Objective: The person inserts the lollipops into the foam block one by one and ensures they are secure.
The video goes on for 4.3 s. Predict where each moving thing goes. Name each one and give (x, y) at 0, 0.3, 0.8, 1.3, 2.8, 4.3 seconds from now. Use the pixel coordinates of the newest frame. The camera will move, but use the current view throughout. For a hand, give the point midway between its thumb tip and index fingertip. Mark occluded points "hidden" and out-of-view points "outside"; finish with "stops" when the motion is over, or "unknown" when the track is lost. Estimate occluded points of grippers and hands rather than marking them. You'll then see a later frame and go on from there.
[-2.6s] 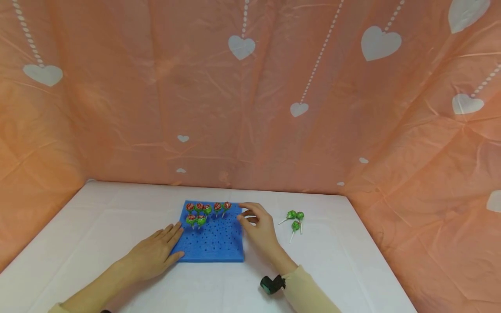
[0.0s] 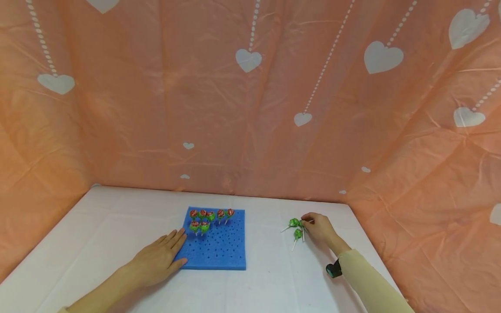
green and red wrapped lollipop: (302, 224) (302, 223) (303, 214) (287, 213) (231, 221) (215, 225)
right hand: (299, 221) (300, 219) (301, 211) (284, 211) (228, 222) (210, 226)

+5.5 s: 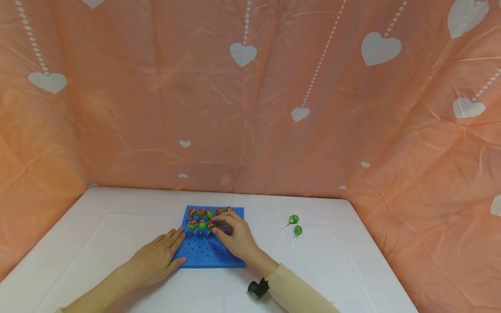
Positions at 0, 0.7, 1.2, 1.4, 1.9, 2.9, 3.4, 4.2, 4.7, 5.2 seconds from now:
green and red wrapped lollipop: (297, 230) (297, 230) (297, 230) (297, 230) (297, 230) (297, 230) (297, 229) (291, 222) (278, 217) (264, 215)
right hand: (208, 225) (225, 214) (253, 210) (265, 210) (291, 217) (296, 228) (295, 228) (289, 220) (275, 217) (259, 216)

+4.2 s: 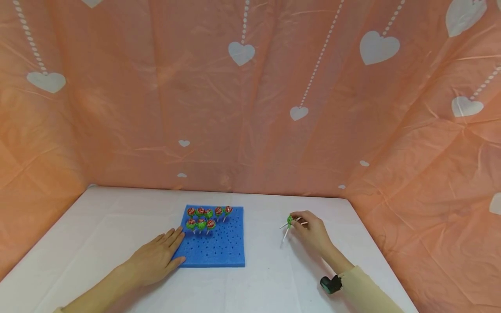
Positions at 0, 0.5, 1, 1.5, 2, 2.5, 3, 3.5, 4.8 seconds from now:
green and red wrapped lollipop: (290, 221) (277, 216) (263, 214) (246, 215) (233, 216) (225, 217) (222, 221) (220, 222) (216, 224)
right hand: (288, 220) (274, 217) (258, 215) (242, 216) (229, 217) (221, 218) (217, 221) (214, 223) (210, 226)

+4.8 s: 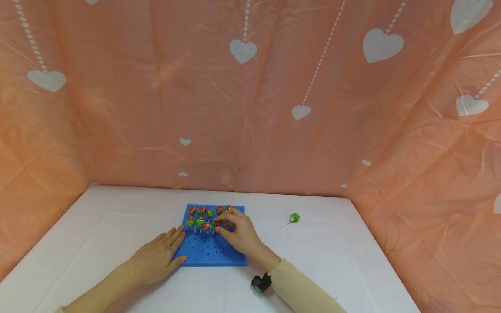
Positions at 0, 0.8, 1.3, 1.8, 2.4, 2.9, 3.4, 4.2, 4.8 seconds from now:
green and red wrapped lollipop: (294, 218) (294, 218) (294, 218) (294, 218) (294, 218) (294, 218) (293, 217) (293, 215) (282, 212)
right hand: (211, 225) (229, 214) (256, 207) (278, 203) (294, 209) (292, 214) (291, 215) (290, 213) (280, 211)

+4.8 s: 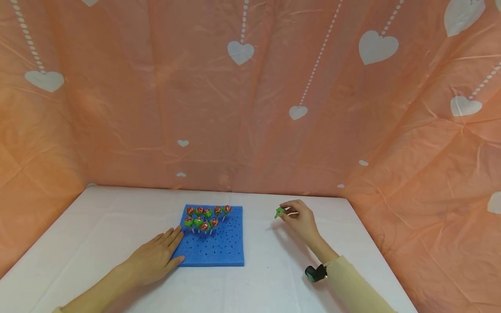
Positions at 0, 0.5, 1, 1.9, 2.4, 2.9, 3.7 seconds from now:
green and red wrapped lollipop: (279, 212) (266, 211) (248, 212) (230, 217) (226, 220) (225, 220) hidden
right hand: (277, 211) (264, 211) (245, 212) (226, 218) (222, 220) (220, 219) unknown

